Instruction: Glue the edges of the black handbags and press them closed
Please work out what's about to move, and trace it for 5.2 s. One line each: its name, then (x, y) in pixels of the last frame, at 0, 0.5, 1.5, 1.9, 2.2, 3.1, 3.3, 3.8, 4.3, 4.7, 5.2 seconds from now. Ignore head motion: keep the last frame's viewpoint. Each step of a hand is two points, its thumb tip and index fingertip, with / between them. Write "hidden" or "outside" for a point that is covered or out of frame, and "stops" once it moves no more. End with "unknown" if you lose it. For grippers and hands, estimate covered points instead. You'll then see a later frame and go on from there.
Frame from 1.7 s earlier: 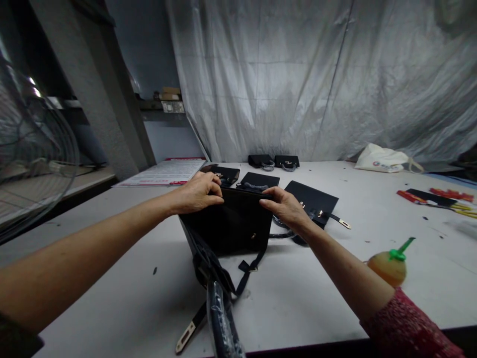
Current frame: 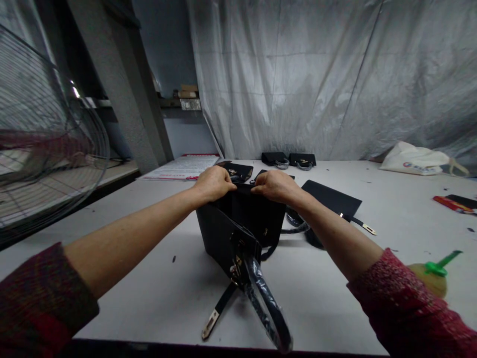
black handbag with plastic-wrapped handles: (238, 234) (239, 235) (249, 234) (253, 238) (258, 244) (265, 244) (265, 245) (264, 245) (261, 247) (263, 245) (264, 244)
left hand: (236, 187)/(230, 189) (235, 189)/(232, 189) (234, 191)/(229, 192) (229, 204)/(231, 187) (234, 207)/(235, 189) (243, 198)/(246, 195) (244, 197)/(244, 196) (240, 195)/(240, 195) (238, 196)/(239, 196) (231, 202)/(234, 188) (233, 198)/(236, 194)
right hand: (252, 191)/(255, 192) (241, 188)/(241, 189) (253, 191)/(251, 194) (249, 195)/(252, 199) (263, 198)/(265, 202) (262, 199)/(265, 204) (263, 199)/(266, 205) (263, 199)/(265, 204) (251, 198)/(253, 202) (252, 198)/(256, 201) (250, 197)/(249, 197)

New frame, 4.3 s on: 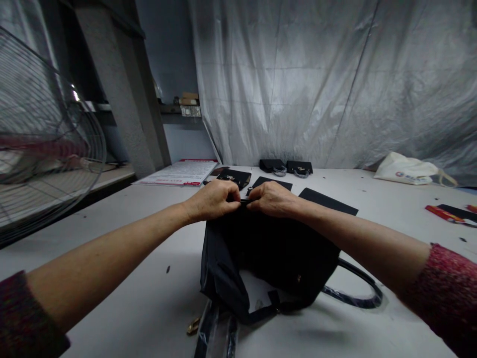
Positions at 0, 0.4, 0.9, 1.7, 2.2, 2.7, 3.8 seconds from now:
left hand: (238, 203)/(238, 203) (231, 209)/(234, 195) (232, 205)/(235, 201) (238, 207)/(233, 204) (237, 204)/(232, 207) (244, 202)/(242, 205) (248, 182)/(241, 197)
right hand: (250, 206)/(252, 209) (252, 206)/(256, 208) (249, 205)/(249, 205) (241, 204)/(248, 208) (258, 198)/(262, 204) (251, 201)/(253, 206) (284, 213)/(299, 223)

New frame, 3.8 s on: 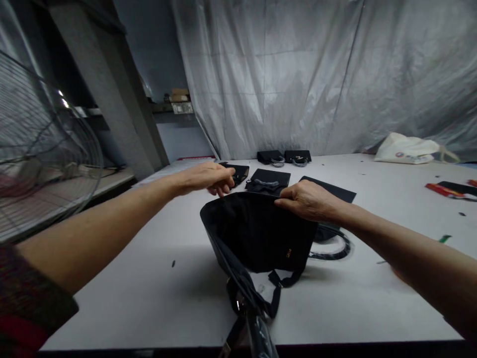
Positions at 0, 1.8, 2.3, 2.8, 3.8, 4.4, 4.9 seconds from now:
black handbag with plastic-wrapped handles: (255, 244) hidden (301, 199) (252, 227) (242, 246) (239, 247) (238, 249)
left hand: (238, 174)/(234, 189) (217, 187)/(220, 182) (242, 188)/(242, 182) (213, 204)/(208, 209) (211, 217)/(214, 216) (208, 215)/(210, 213) (208, 214)/(214, 208)

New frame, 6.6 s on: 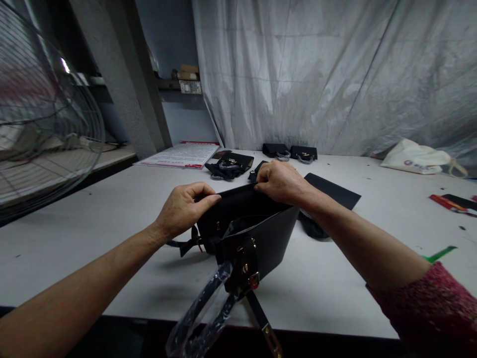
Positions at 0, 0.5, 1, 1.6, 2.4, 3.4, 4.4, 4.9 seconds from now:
black handbag with plastic-wrapped handles: (246, 233) (247, 234) (249, 236) (233, 237) (232, 236) (225, 237) (258, 222) (260, 224)
left hand: (220, 197)/(215, 201) (239, 190)/(234, 195) (240, 193)/(234, 197) (232, 189)/(221, 196) (232, 192)/(239, 189) (229, 179)/(225, 183) (223, 198)/(248, 181) (250, 188)/(252, 179)
right hand: (259, 186)/(259, 188) (258, 184)/(260, 187) (261, 186)/(264, 191) (271, 178)/(273, 180) (252, 182)/(253, 186) (255, 174)/(255, 174) (302, 227)/(294, 194) (303, 228)/(293, 195)

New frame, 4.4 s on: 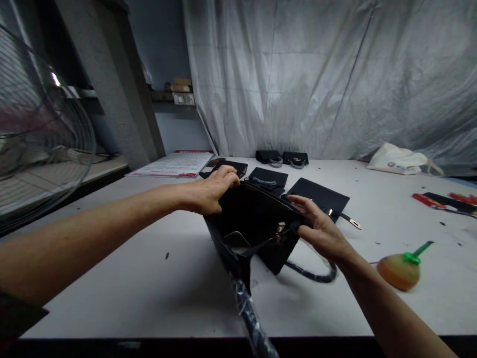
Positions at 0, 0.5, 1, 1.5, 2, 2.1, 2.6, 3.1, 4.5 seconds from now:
black handbag with plastic-wrapped handles: (252, 229) (254, 231) (252, 236) (250, 236) (249, 242) (248, 243) (249, 242) (250, 246) (266, 250)
left hand: (218, 207)/(241, 189) (244, 196)/(245, 187) (244, 194)/(241, 188) (245, 187)/(239, 189) (243, 185)/(240, 188) (243, 186)/(239, 188) (242, 186)/(238, 188) (241, 187)/(238, 188) (252, 202)/(250, 195)
right hand: (293, 231)/(285, 200) (294, 232)/(284, 201) (294, 232)/(283, 204) (293, 230)/(283, 203) (278, 214)/(278, 208) (279, 213)/(279, 209) (280, 207)/(281, 209) (270, 200)/(272, 204) (269, 202)/(272, 205)

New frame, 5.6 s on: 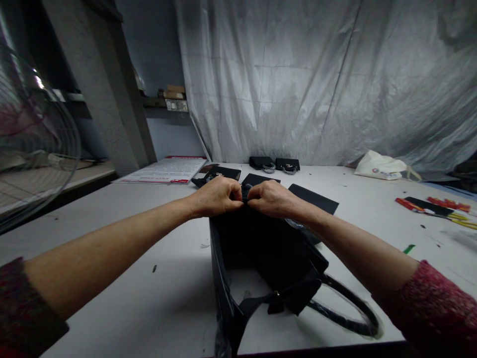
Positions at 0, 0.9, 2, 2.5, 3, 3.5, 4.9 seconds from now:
black handbag with plastic-wrapped handles: (257, 259) (250, 262) (253, 263) (251, 267) (244, 269) (229, 264) (243, 255)
left hand: (242, 204)/(240, 203) (230, 209)/(227, 205) (230, 204)/(227, 204) (227, 218)/(229, 201) (225, 208)/(227, 208) (229, 202)/(232, 202) (242, 188)/(232, 199)
right hand: (254, 203)/(252, 209) (259, 203)/(256, 208) (249, 202)/(247, 204) (242, 204)/(240, 206) (242, 204)/(241, 207) (240, 200)/(239, 205) (251, 199)/(251, 198)

